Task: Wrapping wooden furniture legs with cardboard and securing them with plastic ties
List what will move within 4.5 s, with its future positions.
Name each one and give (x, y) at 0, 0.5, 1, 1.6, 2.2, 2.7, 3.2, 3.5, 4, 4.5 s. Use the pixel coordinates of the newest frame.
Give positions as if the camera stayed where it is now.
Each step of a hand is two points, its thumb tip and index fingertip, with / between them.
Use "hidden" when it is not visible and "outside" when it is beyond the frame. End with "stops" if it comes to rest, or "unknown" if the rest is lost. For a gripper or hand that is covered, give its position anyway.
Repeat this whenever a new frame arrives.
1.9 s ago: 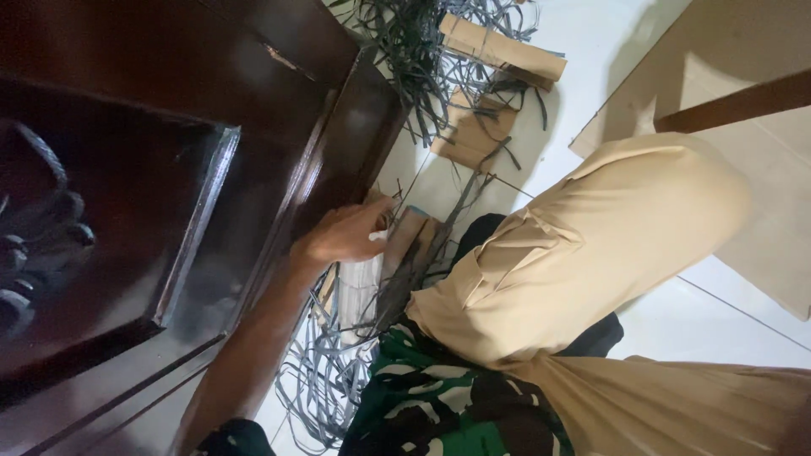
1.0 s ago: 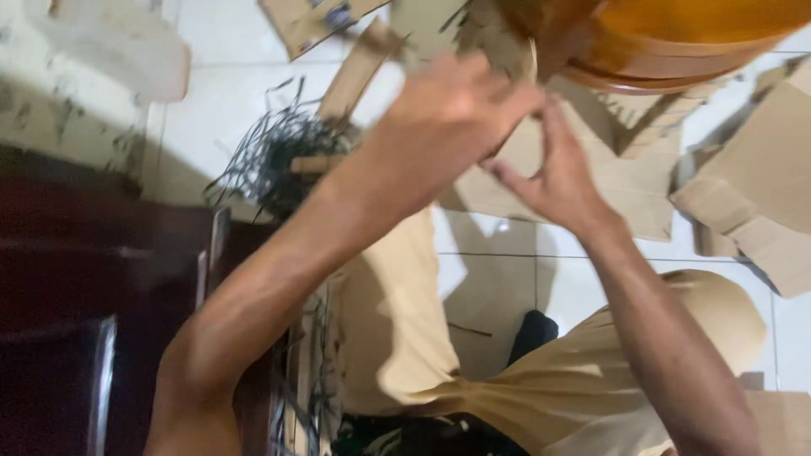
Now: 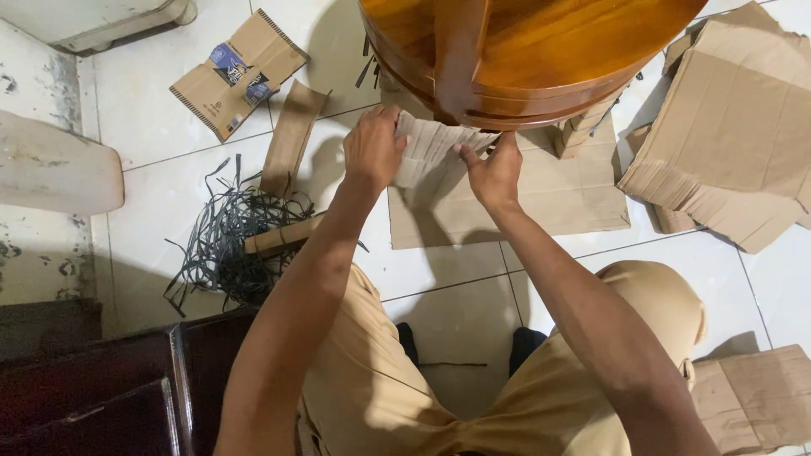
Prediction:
creased cardboard wrap piece: (435, 149) (425, 145) (441, 156) (443, 161) (484, 167) (474, 181) (470, 187) (474, 187) (466, 180) (479, 180)
left hand: (405, 139)/(398, 123) (388, 127)/(379, 114) (444, 153)/(428, 125) (453, 151)/(435, 145) (488, 163)/(475, 154) (474, 221)/(447, 201) (470, 221)/(455, 205) (474, 224)/(463, 205) (336, 179)/(332, 168) (243, 244)/(204, 233)
right hand: (456, 145)/(493, 124) (461, 143)/(485, 125) (458, 151)/(476, 124) (450, 151)/(466, 119) (494, 157)/(500, 137) (491, 161)/(505, 149) (479, 176)/(486, 163) (485, 183)/(504, 191) (505, 159)/(522, 182) (519, 169)/(515, 150)

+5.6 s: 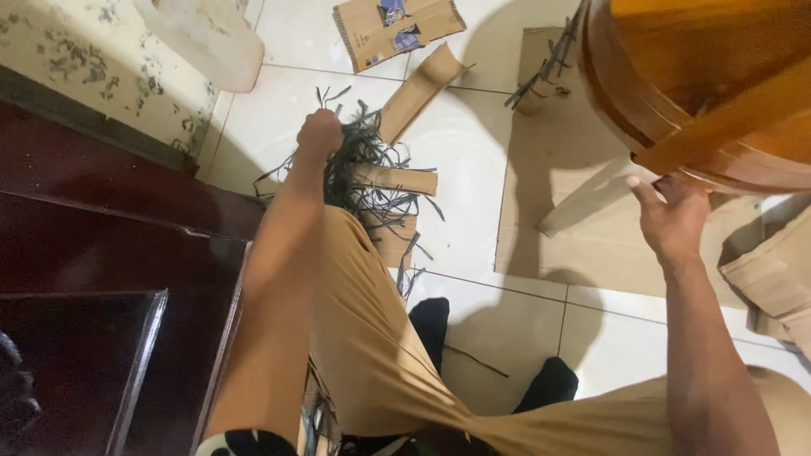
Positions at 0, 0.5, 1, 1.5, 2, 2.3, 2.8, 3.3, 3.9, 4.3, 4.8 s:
creased cardboard wrap piece: (590, 196) (610, 199) (605, 197) (602, 194) (615, 193) (638, 193) (667, 188) (650, 191) (665, 185) stops
black plastic tie: (327, 104) (348, 98) (334, 70) (245, 48) (398, 20) (570, 110) (594, 158) (585, 158) (572, 158) (617, 185) (609, 187)
left hand: (333, 131)/(329, 130) (345, 111)/(353, 113) (334, 85)/(337, 88) (236, 50)/(242, 37) (423, 56)/(426, 58) (580, 136)/(590, 132) (608, 156)/(600, 163) (616, 158)/(604, 163) (607, 158)/(607, 157) (610, 183)/(621, 180) (585, 190)/(603, 190)
right hand: (633, 184)/(647, 180) (641, 182)/(658, 171) (642, 180)/(658, 168) (644, 178)/(659, 164) (647, 179)/(663, 180) (638, 181)/(651, 182) (633, 187)/(655, 176) (656, 193)/(656, 173) (651, 220)/(652, 221) (616, 230)/(610, 228) (615, 226)/(610, 230)

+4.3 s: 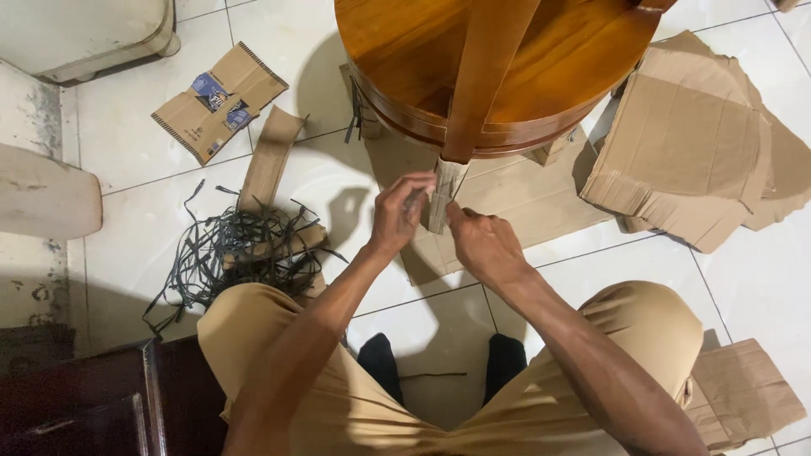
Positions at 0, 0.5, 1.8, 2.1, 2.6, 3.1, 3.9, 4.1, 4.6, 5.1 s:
black plastic tie: (437, 186) (434, 190) (445, 193) (437, 207) (444, 194) (432, 205) (444, 195) (469, 192) (460, 188) (462, 190)
left hand: (430, 188)/(436, 183) (419, 199)/(431, 194) (422, 212)/(418, 212) (451, 222)/(449, 220) (431, 192)/(458, 177) (441, 177)/(441, 173) (408, 226)/(412, 242) (410, 215)/(407, 183) (452, 193)/(444, 190) (455, 181)/(455, 188)
right hand: (457, 223)/(453, 222) (453, 221)/(452, 225) (456, 180)/(451, 174) (446, 201)/(433, 189) (456, 199)/(442, 191) (453, 197)/(448, 194) (463, 178)/(453, 183) (460, 185)/(455, 183) (462, 185)/(465, 185) (457, 187)/(464, 191)

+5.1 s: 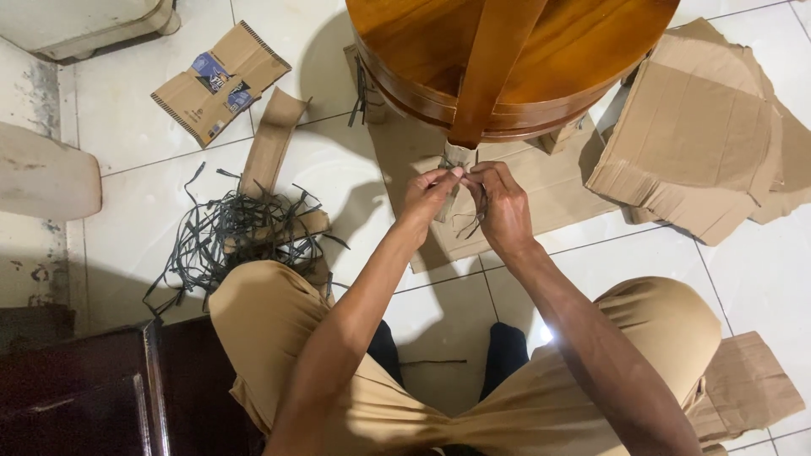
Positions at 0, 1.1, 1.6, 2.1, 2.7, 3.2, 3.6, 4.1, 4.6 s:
black plastic tie: (466, 181) (459, 157) (460, 162) (457, 160) (450, 167) (446, 160) (453, 162) (456, 174) (465, 173)
left hand: (459, 172)/(459, 178) (426, 177)/(412, 202) (419, 163)/(412, 185) (419, 162)/(416, 182) (402, 172)/(393, 182) (408, 156)/(410, 142) (449, 169)/(443, 174) (450, 169)/(453, 170) (449, 166)/(450, 165)
right hand: (461, 178)/(468, 182) (531, 149)/(514, 149) (549, 145)/(532, 146) (498, 148)/(490, 151) (485, 139)/(491, 144) (487, 132)/(492, 128) (491, 134)/(492, 132) (480, 170)/(494, 137) (459, 182)/(458, 190)

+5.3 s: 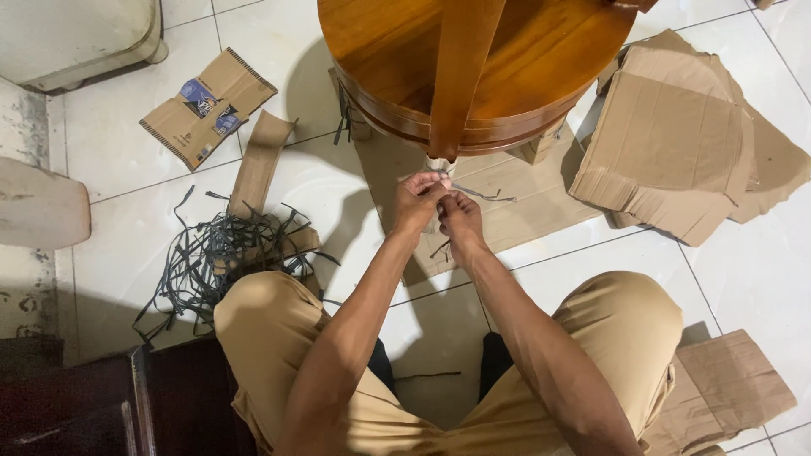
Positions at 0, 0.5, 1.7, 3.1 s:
black plastic tie: (454, 189) (449, 188) (442, 190) (446, 174)
left hand: (448, 185)/(442, 176) (445, 183)/(439, 176) (441, 184)/(437, 174) (419, 174)/(421, 175)
right hand: (441, 196)/(440, 201) (497, 171)/(515, 171) (443, 178)/(440, 177) (476, 176)/(473, 174)

